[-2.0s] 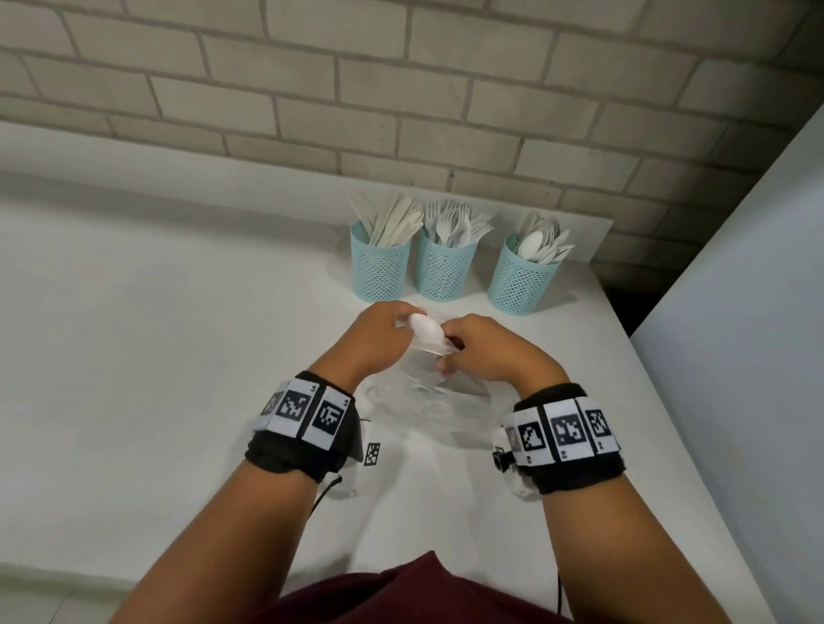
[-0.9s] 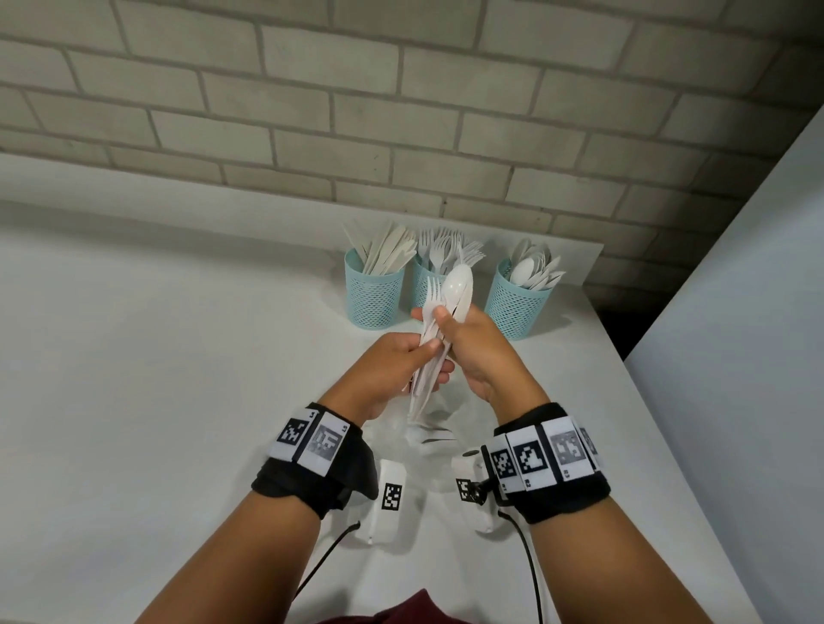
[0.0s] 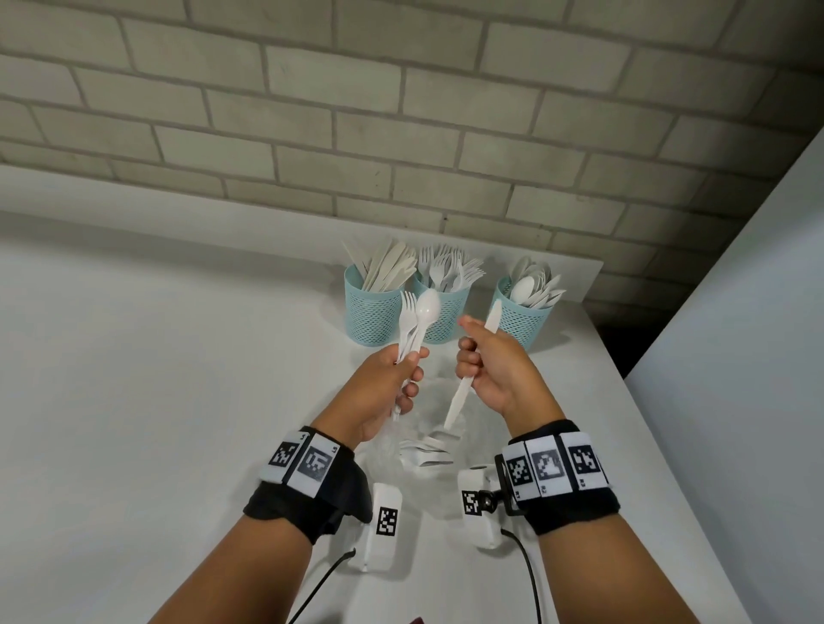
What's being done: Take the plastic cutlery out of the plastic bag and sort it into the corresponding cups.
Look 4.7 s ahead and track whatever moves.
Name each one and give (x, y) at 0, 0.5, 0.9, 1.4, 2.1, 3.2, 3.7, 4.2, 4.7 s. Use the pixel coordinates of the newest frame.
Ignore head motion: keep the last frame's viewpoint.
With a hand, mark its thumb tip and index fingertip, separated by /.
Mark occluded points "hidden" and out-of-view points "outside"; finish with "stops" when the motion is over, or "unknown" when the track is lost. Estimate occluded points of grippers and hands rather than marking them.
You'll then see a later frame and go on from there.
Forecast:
white plastic knife: (472, 365) (457, 351) (452, 283) (404, 253) hidden hidden hidden hidden hidden
white plastic spoons: (416, 342) (420, 341) (381, 334) (362, 324) (387, 325) (412, 330) (464, 308) (528, 277) hidden
white plastic fork: (403, 350) (396, 345) (364, 340) (348, 333) (368, 331) (378, 340) (396, 343) (414, 332) (427, 331)
left hand: (416, 351)/(430, 352) (420, 346)/(423, 341) (372, 328)/(386, 330) (354, 328)/(364, 322) (381, 322)/(392, 319) (393, 327)/(405, 330) (399, 331)/(420, 345) (402, 337)/(431, 344) (421, 344)/(434, 334)
right hand: (462, 321)/(460, 324) (427, 307)/(436, 307) (455, 257)/(442, 249) (406, 232)/(401, 213) (402, 253)/(398, 240) (422, 294)/(424, 282) (489, 271)/(492, 262) (545, 246)/(541, 249) (461, 250)/(458, 243)

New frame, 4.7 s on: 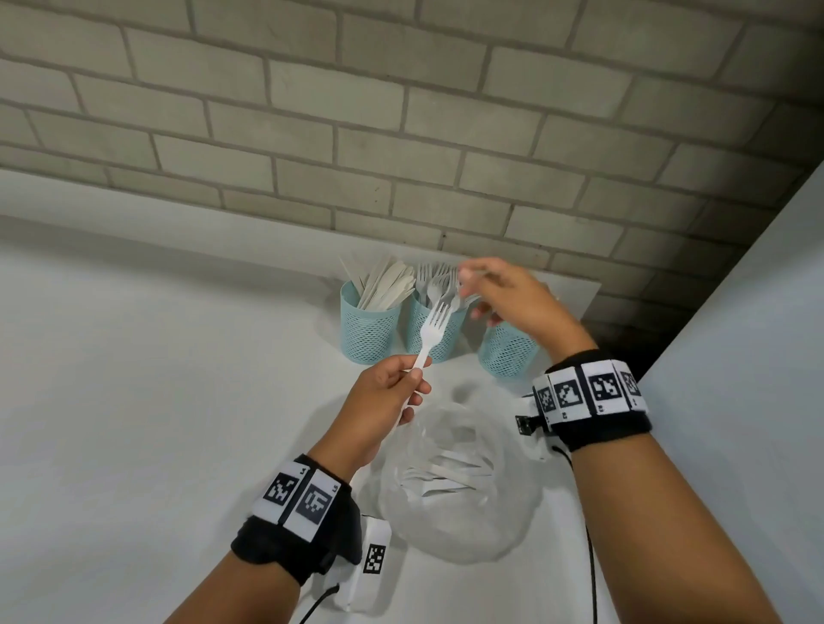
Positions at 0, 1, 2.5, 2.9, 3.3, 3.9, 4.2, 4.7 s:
clear plastic bag: (458, 484) (448, 491) (425, 488) (424, 488) (427, 483) (417, 472) stops
white plastic fork: (424, 354) (442, 303) hidden hidden hidden hidden hidden hidden
white plastic knife: hidden hidden hidden hidden hidden (474, 379) (433, 377) (417, 382)
bunch of white plastic forks: hidden hidden hidden hidden (424, 437) (455, 363) (422, 355) (399, 361)
left hand: (417, 368)/(431, 358) (420, 446)/(426, 409) (403, 413)/(441, 391) (403, 412)/(438, 391) (386, 410)/(426, 387) (434, 415)/(444, 391) (419, 360)/(442, 374) (413, 371)/(429, 369)
right hand: (461, 273)/(457, 264) (452, 289)/(445, 279) (413, 473)/(424, 430) (411, 462)/(434, 446) (438, 447)/(446, 454) (442, 357)/(427, 360) (413, 340)/(400, 338) (415, 329)/(385, 346)

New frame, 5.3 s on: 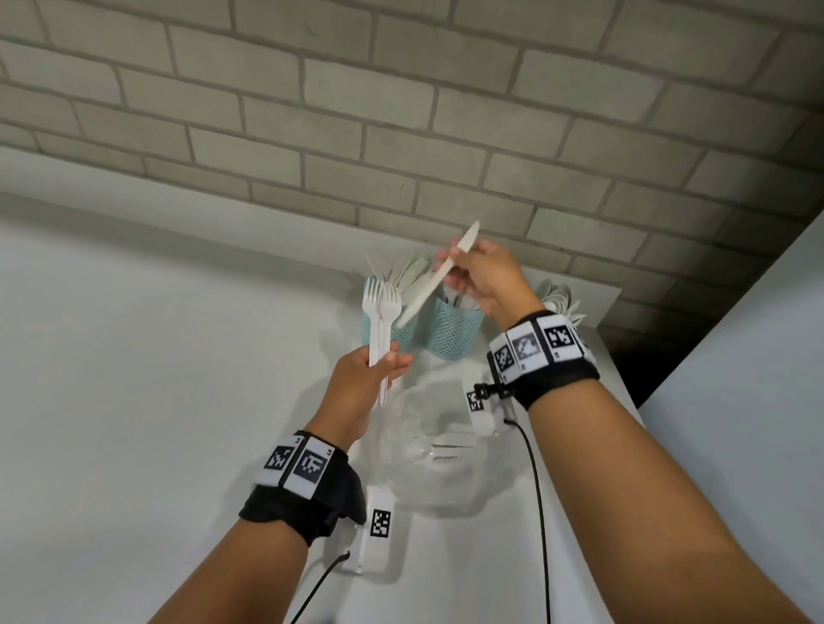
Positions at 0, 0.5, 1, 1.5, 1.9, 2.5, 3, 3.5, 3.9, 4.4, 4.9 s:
clear plastic bag: (440, 450) (440, 450) (440, 450) (440, 450) (440, 450) (440, 450) (440, 450) (466, 435) (471, 435) (465, 437) (457, 445)
white plastic knife: (439, 274) (398, 288) hidden hidden hidden hidden hidden hidden hidden hidden hidden
bunch of white plastic forks: (380, 340) (366, 323) (390, 294) (430, 314) (430, 324) (448, 333) (477, 313) (470, 282) (466, 285) hidden hidden
left hand: (395, 349)/(401, 342) (372, 331)/(385, 325) (390, 302)/(408, 301) (434, 317)/(449, 319) (434, 333)/(450, 321) (443, 332)/(460, 337) (438, 328)/(433, 337) (417, 402)/(444, 389) (408, 406)/(445, 389) (418, 399)/(442, 400) (418, 438)/(424, 385)
right hand: (453, 250)/(449, 245) (413, 268)/(402, 253) (431, 251)/(421, 257) (453, 295)/(438, 296) (449, 303)/(463, 279) (464, 292)/(483, 278) (503, 285)/(502, 282) (491, 257)/(484, 243) (497, 258)/(481, 244) (452, 291)/(458, 259) (446, 315)/(433, 324)

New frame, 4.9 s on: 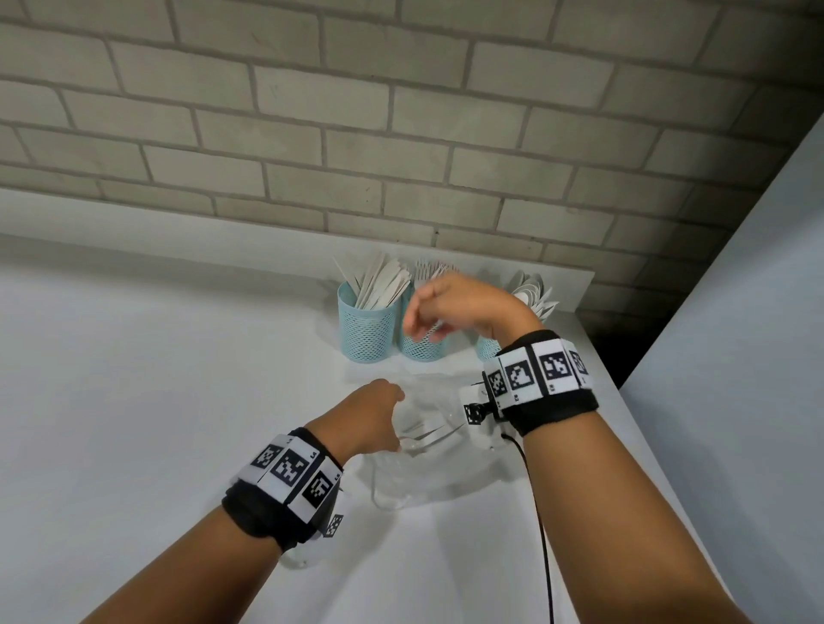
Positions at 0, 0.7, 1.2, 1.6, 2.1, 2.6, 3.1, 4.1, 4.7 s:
clear plastic bag: (435, 446) (414, 453) (415, 443) (419, 454) (413, 456) stops
bunch of white plastic spoons: hidden hidden (415, 418) (428, 390) (424, 342) (411, 354) (409, 356) (417, 377) (428, 349)
left hand: (400, 441)/(403, 387) (393, 417)/(409, 369) (377, 409)/(409, 365) (367, 418)/(400, 395) (429, 353)/(439, 360) (417, 352)/(438, 359) (418, 355)/(437, 364) (418, 345)/(448, 398) (397, 346)/(417, 390)
right hand: (417, 316)/(403, 326) (403, 445)/(416, 425) (436, 427)/(430, 420) (425, 417)/(418, 408) (409, 329)/(402, 327) (412, 324)/(401, 333) (427, 319)/(416, 321) (400, 324)/(399, 326) (431, 304)/(441, 302)

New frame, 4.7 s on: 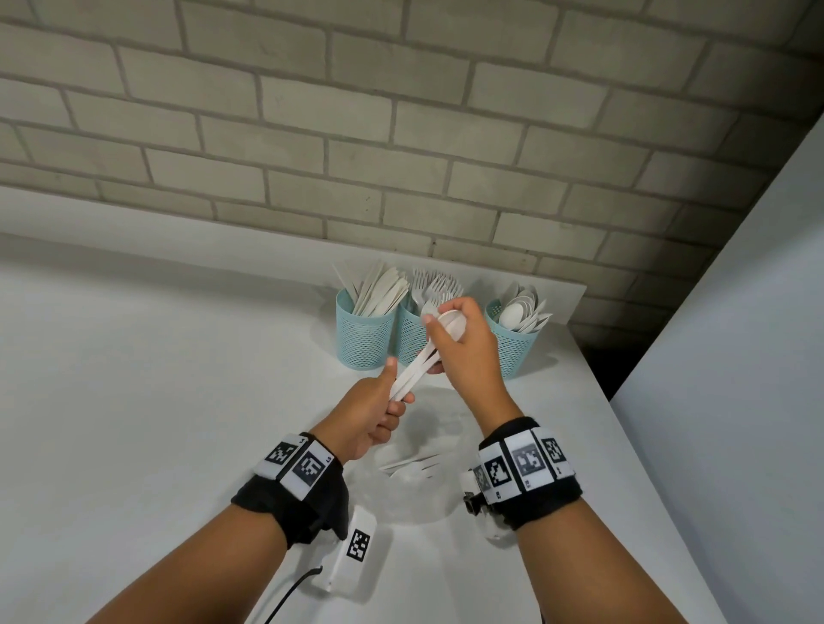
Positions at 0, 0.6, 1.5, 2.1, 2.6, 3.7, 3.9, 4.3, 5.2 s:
clear plastic bag: (417, 463) (417, 463) (411, 475) (415, 485) (411, 470) (413, 421) stops
bunch of white plastic spoons: (426, 356) (527, 273) hidden hidden hidden hidden hidden hidden hidden
white plastic spoon: hidden hidden hidden hidden (408, 437) (436, 363) (427, 367) (427, 370) (401, 328)
white plastic fork: hidden hidden hidden hidden hidden (425, 368) (417, 370) (410, 370) (374, 347)
white plastic knife: hidden hidden hidden hidden hidden (419, 378) (407, 378) (398, 374) (365, 351)
left hand: (395, 353)/(414, 397) (415, 441)/(413, 424) (386, 456)/(394, 421) (394, 499)/(405, 414) (366, 453)/(376, 414) (419, 385)/(445, 378) (433, 376)/(443, 388) (425, 374)/(439, 383) (382, 331)/(402, 350)
right hand: (430, 313)/(440, 311) (543, 228)/(554, 227) (415, 445)/(398, 448) (412, 469)/(409, 462) (416, 456)/(410, 462) (410, 335)/(396, 343) (405, 347)/(386, 352) (417, 330)/(394, 336) (410, 282)/(410, 290)

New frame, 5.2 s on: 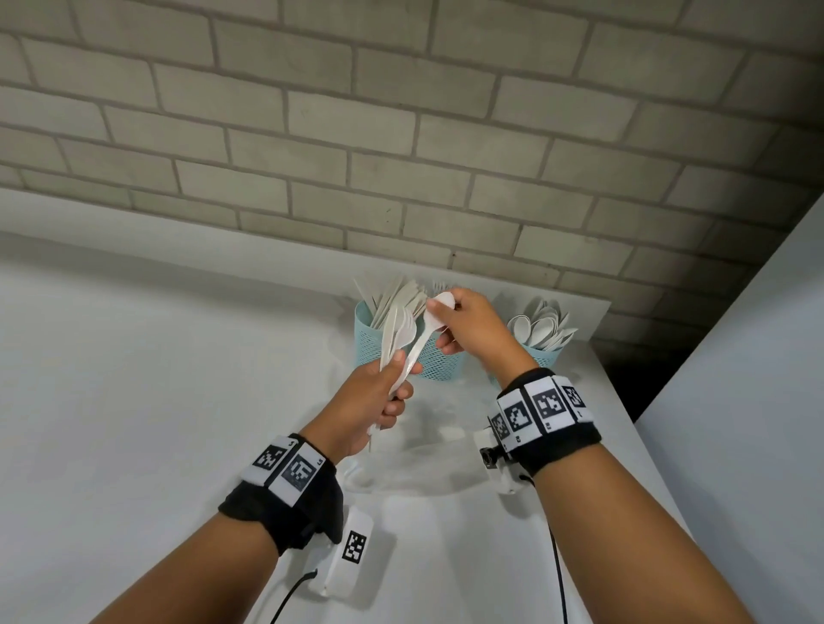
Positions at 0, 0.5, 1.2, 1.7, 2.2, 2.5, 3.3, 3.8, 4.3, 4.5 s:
white plastic spoon: (420, 344) (564, 291) hidden hidden hidden hidden hidden hidden hidden hidden
white plastic fork: (393, 363) (426, 355) (436, 356) (434, 357) (454, 339) (464, 298) hidden hidden hidden hidden
white plastic knife: (384, 367) (415, 358) (422, 358) (414, 358) (410, 371) (401, 368) (399, 357) (428, 318) (408, 296) (394, 307)
left hand: (400, 347)/(421, 367) (428, 334)/(445, 349) (442, 340)/(460, 342) (430, 336)/(447, 342) (423, 350)/(445, 363) (409, 341)/(433, 358) (405, 342)/(421, 347) (393, 351)/(410, 353) (401, 338)/(346, 296) (418, 348)/(352, 294)
right hand: (430, 297)/(430, 305) (602, 237)/(586, 234) (523, 285)/(532, 274) (446, 321)/(442, 302) (495, 289)/(480, 288) (495, 248)/(484, 246) (410, 282)/(406, 278) (437, 282)/(443, 277) (430, 260)/(418, 268) (404, 283)/(397, 287)

